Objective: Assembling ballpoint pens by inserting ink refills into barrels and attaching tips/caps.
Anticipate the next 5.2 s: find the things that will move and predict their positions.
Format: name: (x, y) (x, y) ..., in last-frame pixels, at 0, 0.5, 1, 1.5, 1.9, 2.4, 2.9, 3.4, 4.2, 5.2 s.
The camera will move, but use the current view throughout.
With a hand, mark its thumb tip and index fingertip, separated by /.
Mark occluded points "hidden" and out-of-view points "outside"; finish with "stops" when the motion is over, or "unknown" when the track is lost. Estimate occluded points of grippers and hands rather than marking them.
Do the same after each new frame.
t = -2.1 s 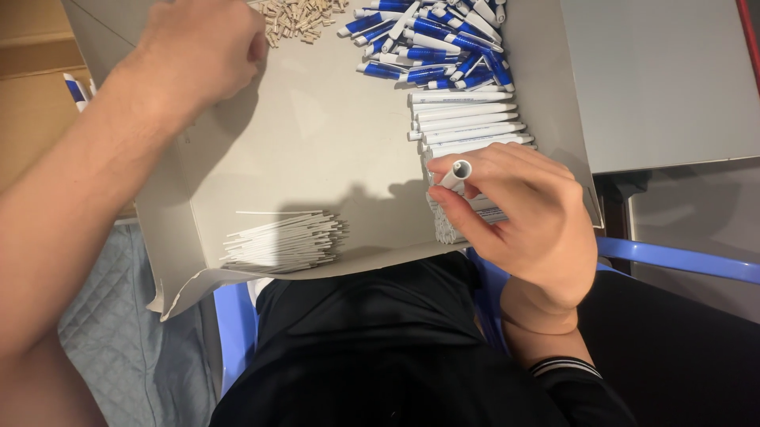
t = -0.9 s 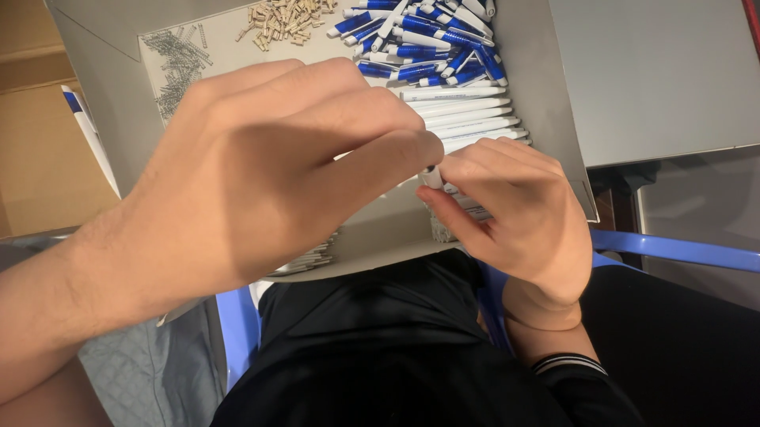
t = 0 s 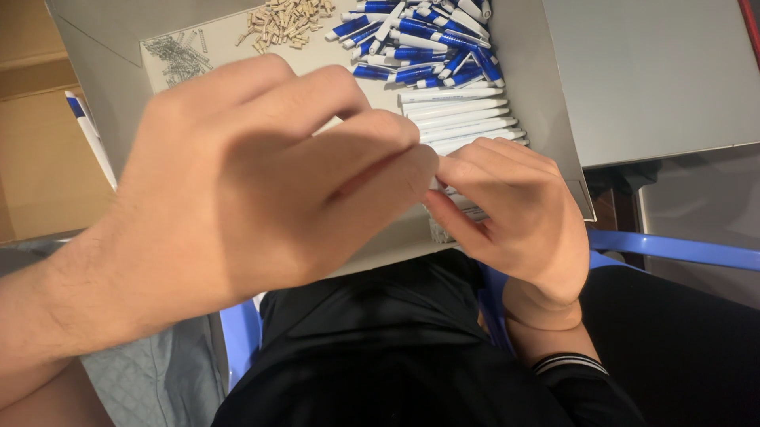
white pen barrel: hidden hidden (437, 170) (437, 171) (437, 171) (436, 172) (433, 160) (425, 163) (392, 216) (360, 186)
small beige plunger: hidden hidden (433, 153) (435, 156) (433, 156) (431, 157) (405, 134) (396, 142) hidden hidden
blue and white pen cap: (374, 74) (374, 74) (374, 74) (374, 74) (378, 76) (361, 96) (366, 78) (355, 127) (312, 236) (243, 215)
left hand: (383, 119)/(344, 193) (378, 124)/(344, 201) (373, 103)/(417, 51) (350, 74)/(346, 70) (356, 72)/(347, 71) (345, 90)/(343, 78) (338, 38)/(331, 59) (277, 67)/(349, 94) (333, 236)/(330, 240) (295, 212)/(308, 190)
right hand: (433, 184)/(450, 197) (435, 182)/(437, 195) (431, 178)/(459, 191) (431, 180)/(463, 193) (428, 180)/(461, 194) (427, 182)/(459, 192) (439, 173)/(442, 181) (433, 175)/(440, 185) (407, 206)/(416, 211) (388, 198)/(371, 149)

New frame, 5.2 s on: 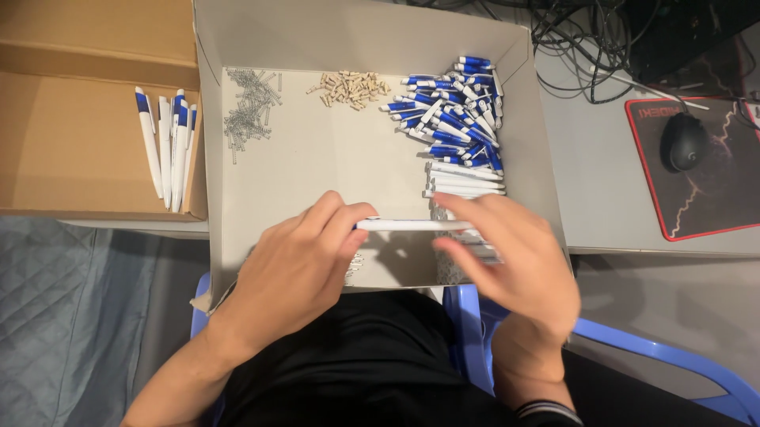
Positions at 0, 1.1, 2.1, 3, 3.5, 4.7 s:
white pen barrel: (418, 225) (410, 242) (414, 235) (412, 238) (417, 237) (399, 262)
blue and white pen cap: (360, 224) hidden hidden (358, 241) (359, 239) (319, 273)
left hand: (358, 236)/(367, 221) (357, 234)/(363, 233) (366, 244)/(364, 234) (363, 243)/(365, 236) (373, 246)/(367, 232) (353, 276)/(353, 252)
right hand: (438, 238)/(439, 200) (444, 250)/(444, 223) (467, 229)/(466, 249) (461, 230)/(457, 238) (453, 236)/(452, 236) (475, 270)/(446, 249)

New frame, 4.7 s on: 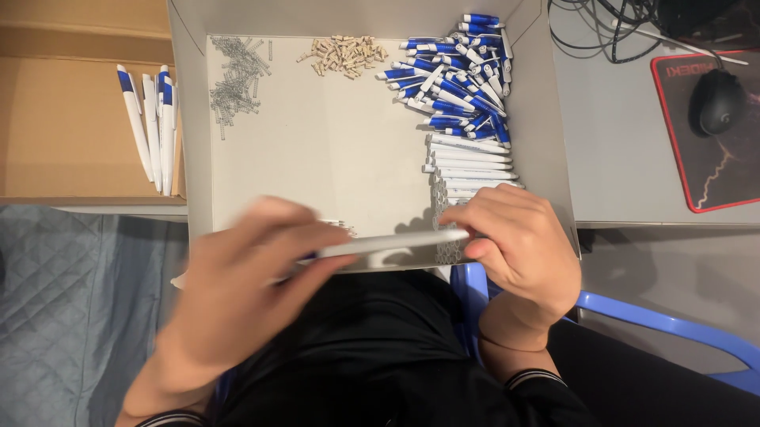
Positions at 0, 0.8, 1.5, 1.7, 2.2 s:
white pen barrel: (394, 242) (107, 109) (142, 154) stops
blue and white pen cap: (305, 256) (29, 15) (145, 78) (146, 85) (146, 85)
left hand: (342, 258)/(340, 233) (62, 32)/(44, 56) (166, 90)/(149, 57) (166, 98)/(150, 59) (165, 100)/(135, 64)
right hand: (473, 250)/(445, 227) (439, 232)/(442, 219) (441, 224)/(442, 218) stops

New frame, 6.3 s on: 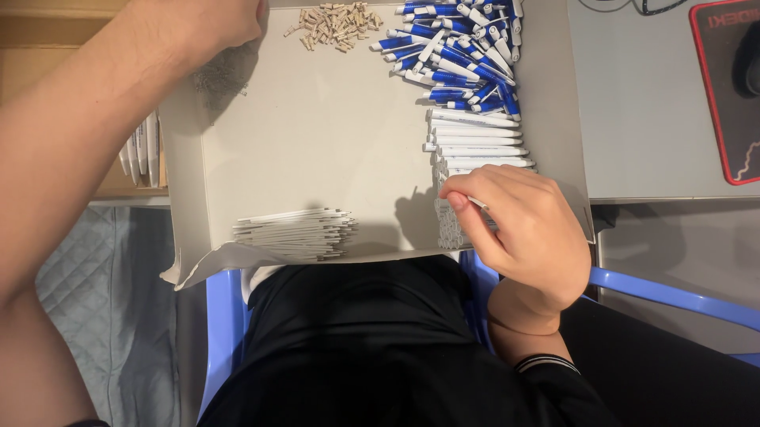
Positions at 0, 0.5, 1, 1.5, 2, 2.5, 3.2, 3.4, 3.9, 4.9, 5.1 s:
thin white ink refill: (476, 202) (476, 204) (481, 212) (473, 204) (473, 206) (470, 204) (469, 201) (469, 201) (468, 201) (532, 201) (550, 200)
small metal spring: hidden hidden hidden (479, 189) (483, 192) (474, 192) (470, 181) (472, 180) (467, 184) (496, 173) (522, 172)
right hand: (462, 191)/(448, 200) (459, 192)/(445, 200) (455, 199)/(446, 209) (461, 200)/(479, 220) (462, 202)/(484, 222) (459, 202)/(472, 213) (461, 205)/(479, 220) (459, 204)/(481, 221) (460, 205)/(474, 220) (507, 178)/(518, 183) (527, 175)/(545, 180)

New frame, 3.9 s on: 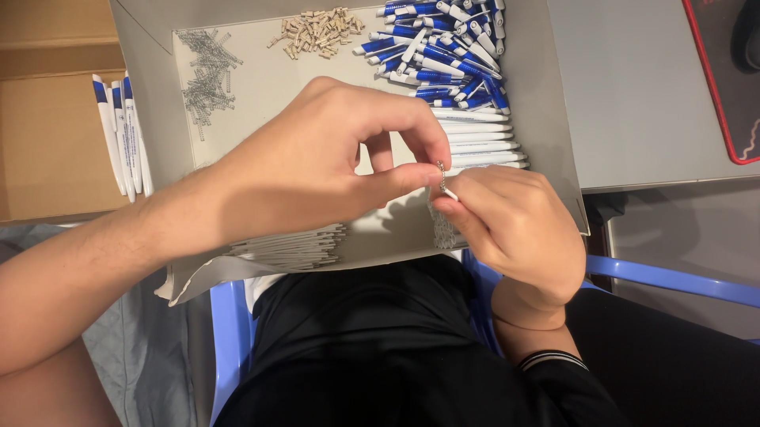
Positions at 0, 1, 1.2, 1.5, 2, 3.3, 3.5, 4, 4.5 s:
thin white ink refill: (452, 195) (516, 190) (533, 188) (531, 189) (531, 190) (534, 189) (539, 191) (503, 193) (495, 190)
small metal spring: (442, 177) (477, 165) (503, 161) (500, 162) (500, 163) (506, 161) (511, 164) (463, 175) (452, 171)
white pen barrel: hidden hidden hidden hidden hidden (463, 192) (493, 167) (420, 147) (421, 162)
left hand: (441, 176)/(437, 179) (411, 133)/(445, 129) (404, 134)/(430, 125) (418, 159)/(435, 158) (431, 195)/(441, 195) (464, 190)/(469, 183) (470, 174)/(483, 158) (414, 146)/(421, 138) (413, 151)/(420, 152)
right hand: (443, 198)/(461, 213) (489, 169)/(500, 173) (508, 164)/(527, 168) (506, 168)/(527, 175) (506, 169)/(526, 174) (515, 168)/(531, 172) (520, 173)/(536, 176) (481, 180)/(491, 189) (474, 177)/(477, 186)

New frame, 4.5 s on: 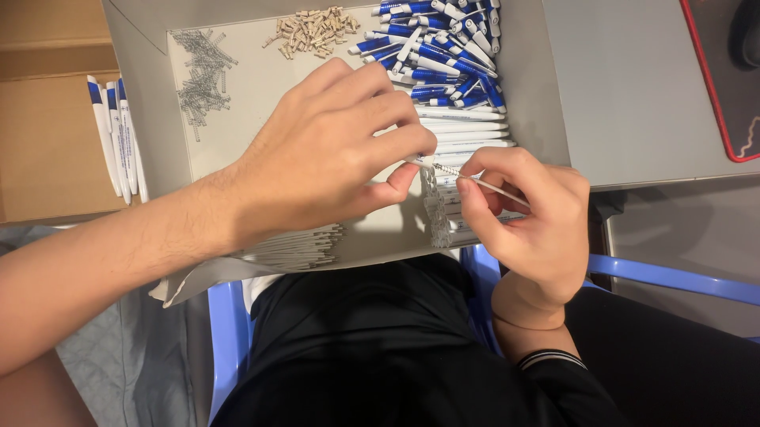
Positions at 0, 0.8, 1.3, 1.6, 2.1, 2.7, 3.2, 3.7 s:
white pen barrel: (414, 159) (404, 186) (436, 185) (437, 200) (433, 188) (433, 188) (435, 187) (451, 192)
left hand: (406, 148)/(414, 149) (423, 192)/(422, 172) (434, 194)/(424, 180) (436, 191)/(421, 138) (331, 78)/(334, 71) (301, 58)/(312, 64) (329, 63)/(332, 69) (403, 139)/(411, 173)
right hand: (469, 174)/(472, 183) (459, 177)/(474, 141) (431, 198)/(435, 165) (441, 194)/(436, 183) (429, 189)/(437, 186) (430, 190)/(439, 187) (434, 189)/(436, 189) (445, 191)/(446, 186)

